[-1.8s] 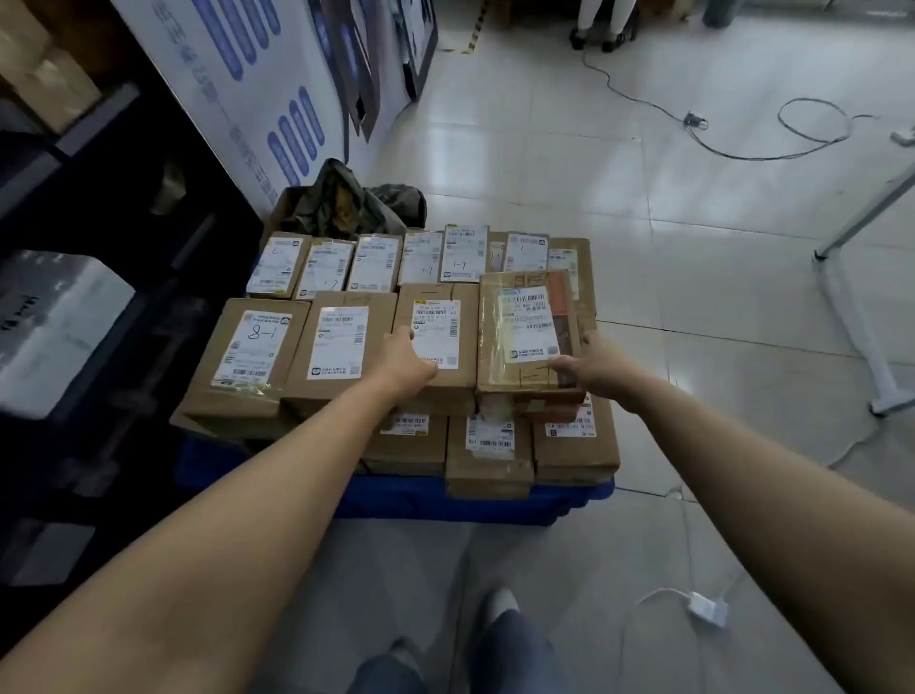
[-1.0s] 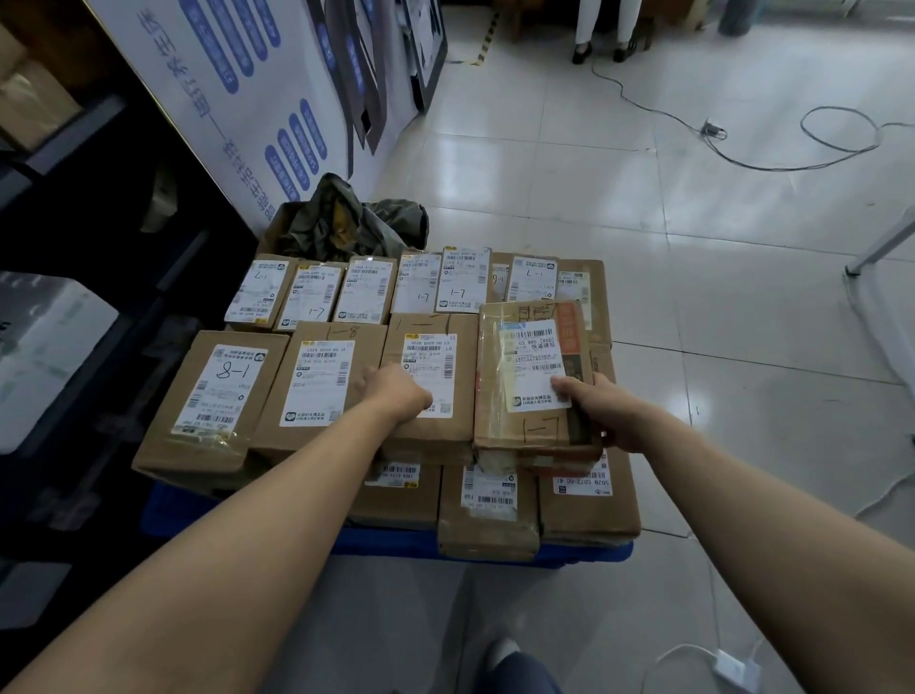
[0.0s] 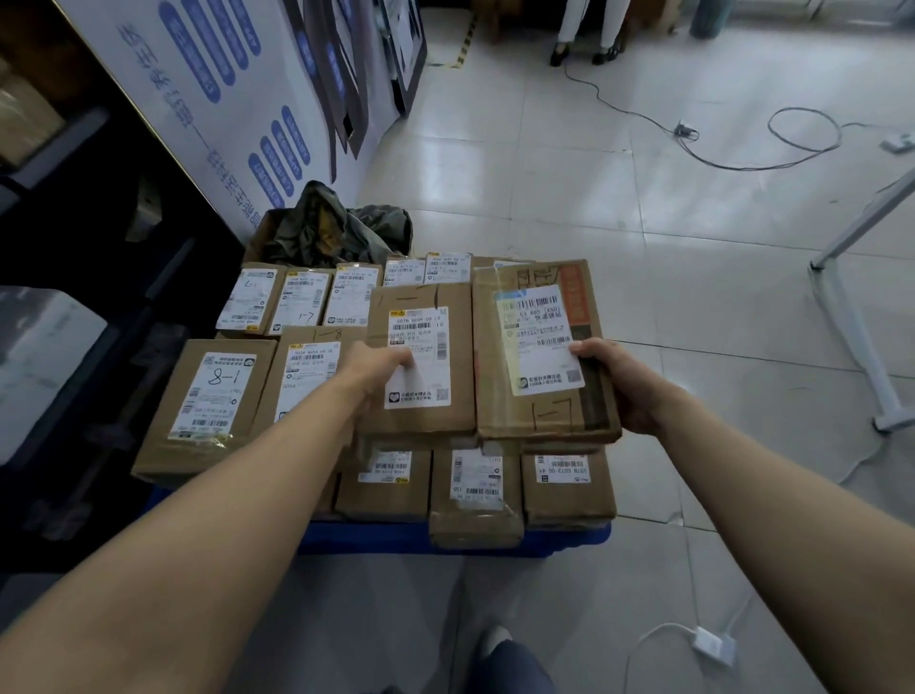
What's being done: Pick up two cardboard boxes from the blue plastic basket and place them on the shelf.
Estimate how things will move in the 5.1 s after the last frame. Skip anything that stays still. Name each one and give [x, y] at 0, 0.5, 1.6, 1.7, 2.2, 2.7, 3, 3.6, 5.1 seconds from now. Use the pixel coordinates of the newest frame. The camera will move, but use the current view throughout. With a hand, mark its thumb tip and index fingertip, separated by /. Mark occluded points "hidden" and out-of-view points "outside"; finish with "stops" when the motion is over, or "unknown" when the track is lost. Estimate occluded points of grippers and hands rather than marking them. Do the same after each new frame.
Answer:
brown cardboard box with white label: [419, 363] [243, 269] hidden hidden hidden hidden hidden hidden hidden
taped cardboard box with orange print: [543, 352] [459, 260] outside hidden hidden hidden hidden hidden hidden
left hand: [410, 362]/[390, 357] [203, 263]/[193, 246] unknown
right hand: [564, 349]/[569, 353] [492, 256]/[463, 271] outside outside unknown

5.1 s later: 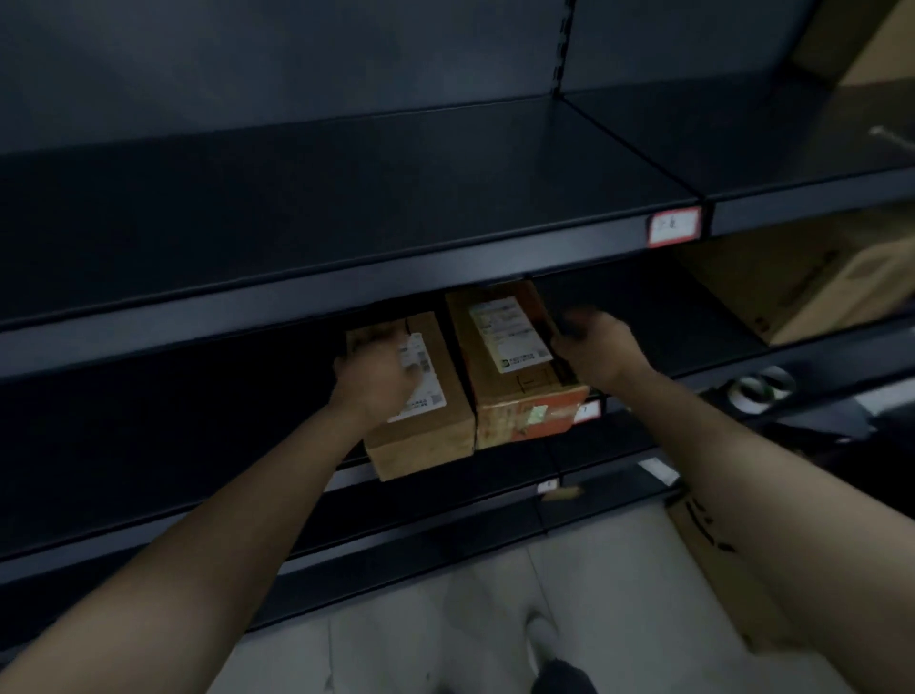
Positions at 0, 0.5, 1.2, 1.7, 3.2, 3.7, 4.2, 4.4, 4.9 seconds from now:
brown cardboard box with white label: [412, 396] [387, 371] stops
left hand: [415, 361]/[407, 338] outside unknown
right hand: [555, 337]/[561, 320] outside unknown

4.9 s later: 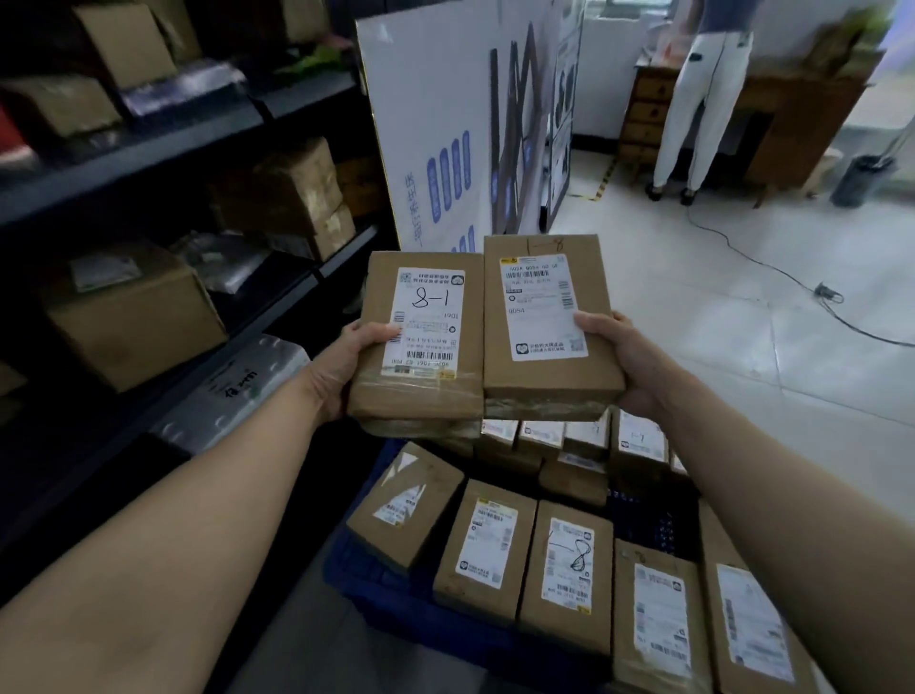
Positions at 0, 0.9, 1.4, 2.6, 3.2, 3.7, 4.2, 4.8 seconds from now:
taped cardboard box with 1-8 on label: [420, 339] outside hidden hidden hidden hidden hidden hidden
cardboard box with 1-8 written above label: [549, 325] [140, 511] hidden hidden hidden hidden hidden hidden
left hand: [401, 333]/[401, 332] outside unknown
right hand: [566, 323]/[575, 320] [156, 485]/[198, 421] unknown

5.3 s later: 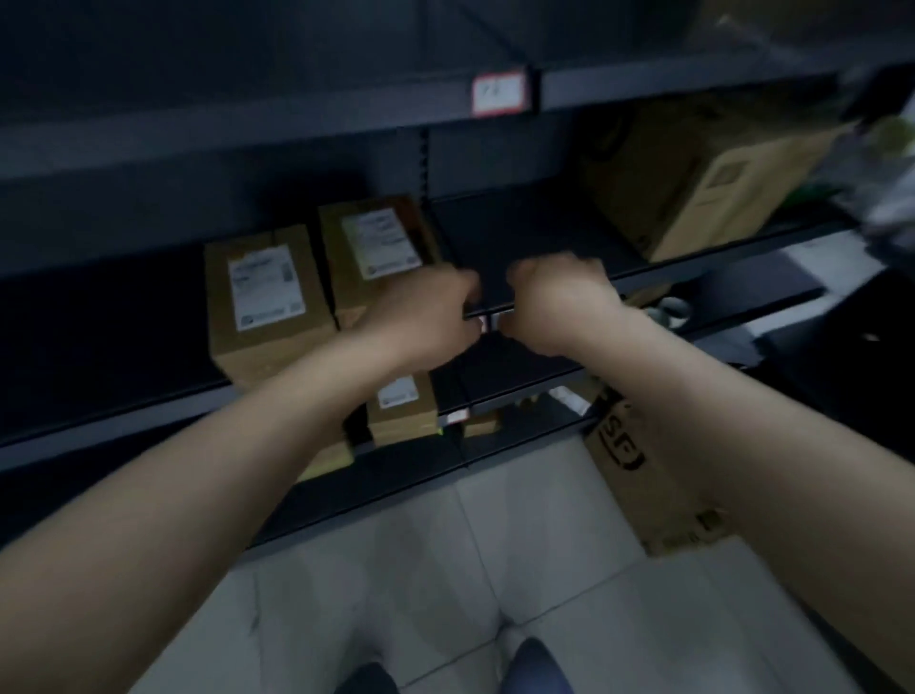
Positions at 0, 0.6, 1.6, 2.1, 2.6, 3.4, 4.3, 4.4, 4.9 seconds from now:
right hand: [499, 307]/[509, 284] outside unknown

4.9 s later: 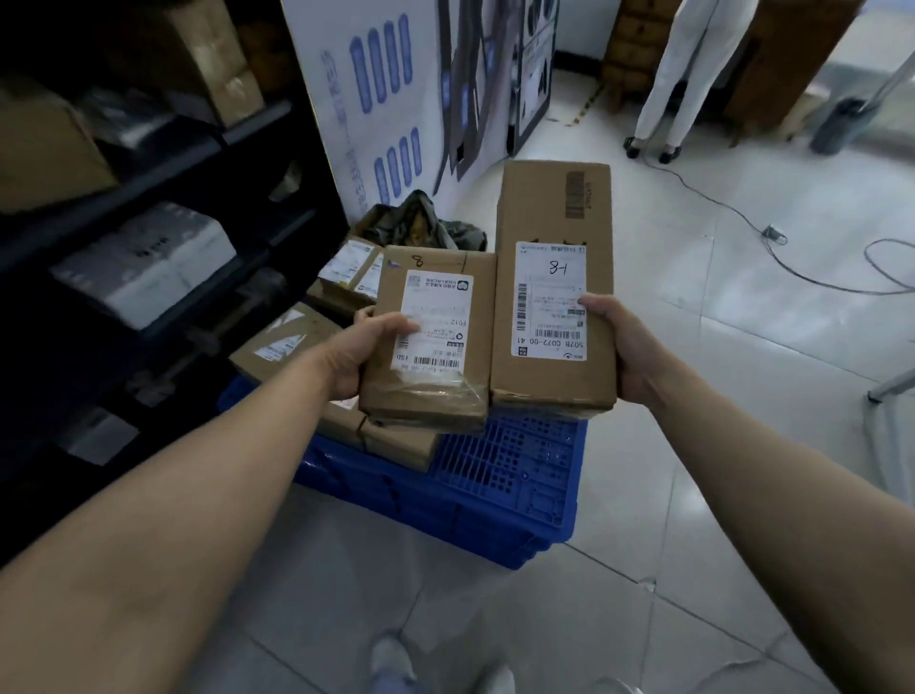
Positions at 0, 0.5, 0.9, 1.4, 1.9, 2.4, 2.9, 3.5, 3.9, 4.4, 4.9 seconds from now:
small cardboard box with taped end: [430, 338] [26, 318] outside hidden hidden hidden hidden hidden hidden hidden hidden
long cardboard box: [553, 288] [229, 210] outside hidden hidden hidden hidden hidden hidden hidden hidden
left hand: [422, 331]/[400, 317] outside outside unknown
right hand: [576, 301]/[553, 313] [240, 223]/[240, 239] outside unknown

